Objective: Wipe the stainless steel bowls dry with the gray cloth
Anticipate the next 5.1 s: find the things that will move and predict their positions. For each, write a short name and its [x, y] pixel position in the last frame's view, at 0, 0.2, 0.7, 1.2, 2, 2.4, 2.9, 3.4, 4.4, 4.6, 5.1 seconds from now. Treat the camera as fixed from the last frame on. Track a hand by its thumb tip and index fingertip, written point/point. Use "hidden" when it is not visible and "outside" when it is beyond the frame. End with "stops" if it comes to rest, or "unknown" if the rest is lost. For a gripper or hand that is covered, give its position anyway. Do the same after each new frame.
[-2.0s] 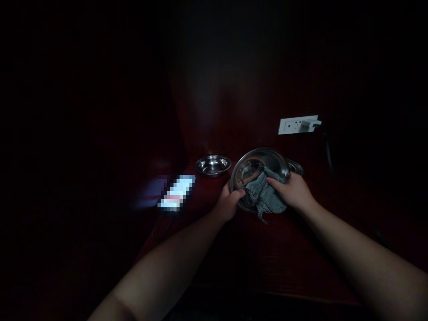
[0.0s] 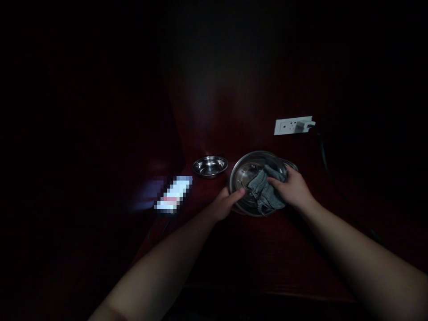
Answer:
left hand: [245, 190]/[249, 188] [251, 196]/[253, 189] [252, 196]/[252, 182] [246, 188]/[247, 180] [244, 186]/[244, 177] [246, 187]/[246, 176] [247, 194]/[245, 176] [252, 198]/[248, 176] [250, 196]/[246, 178] [247, 194]/[245, 180] [240, 184]/[248, 184]

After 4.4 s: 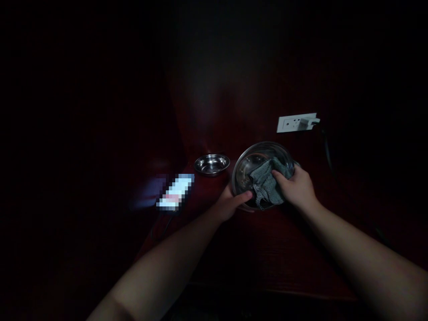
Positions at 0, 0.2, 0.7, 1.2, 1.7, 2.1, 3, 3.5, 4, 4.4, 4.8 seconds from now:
left hand: [252, 194]/[248, 176] [250, 192]/[248, 178] [242, 182]/[250, 182] [247, 187]/[249, 180] [249, 188]/[251, 181] [248, 188]/[252, 181] [251, 197]/[250, 181] [252, 195]/[250, 181] stops
right hand: [273, 172]/[276, 167] [273, 171]/[276, 167] [267, 178]/[269, 168] [270, 178]/[271, 169] [271, 177]/[271, 169] [271, 177]/[272, 168] [270, 175]/[269, 173] stops

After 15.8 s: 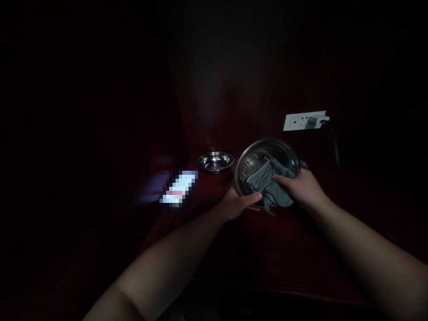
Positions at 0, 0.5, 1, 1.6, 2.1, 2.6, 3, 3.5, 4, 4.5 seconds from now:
large stainless steel bowl: [268, 172] [268, 180] [269, 175] [270, 179] [267, 182] [265, 183] [264, 181] [260, 179] [266, 183] [272, 182]
gray cloth: [271, 184] [274, 188] [272, 179] [273, 181] [271, 185] [268, 185] [265, 192] [258, 183] [263, 188] [261, 186]
left hand: [264, 196]/[258, 179] [257, 195]/[257, 174] [260, 199]/[257, 174] [255, 195]/[257, 175] [255, 196]/[257, 180] [253, 194]/[255, 183] [253, 190]/[254, 182] [251, 188]/[250, 180] [256, 193]/[255, 183] [263, 195]/[260, 183]
right hand: [273, 176]/[274, 169] [276, 175]/[279, 168] [275, 171]/[277, 171] [276, 173]/[279, 173] [275, 174]/[277, 175] [276, 174]/[289, 163] [270, 182]/[264, 180] [263, 187]/[260, 177] [265, 192]/[263, 192] [261, 200]/[251, 195]

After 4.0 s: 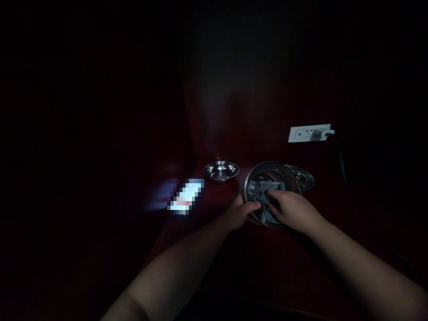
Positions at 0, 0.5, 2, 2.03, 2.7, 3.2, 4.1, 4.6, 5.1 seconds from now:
large stainless steel bowl: [272, 194] [278, 194] [267, 183] [266, 182] [258, 177] [257, 177] [260, 174] [262, 176] [270, 182]
gray cloth: [270, 200] [267, 197] [265, 203] [264, 202] [257, 210] [257, 206] [264, 202] [266, 201] [278, 202]
left hand: [262, 204]/[261, 195] [269, 207]/[266, 194] [260, 196]/[254, 182] [259, 196]/[253, 181] [254, 196]/[250, 181] [251, 201]/[250, 185] [257, 201]/[256, 186] [262, 203]/[258, 187] [256, 195]/[255, 189]
right hand: [272, 203]/[269, 203] [267, 212]/[257, 206] [263, 202]/[260, 199] [262, 202]/[259, 198] [258, 217]/[248, 196] [262, 213]/[253, 196] [268, 191]/[265, 187] [272, 190]/[273, 184] [282, 187]/[285, 175]

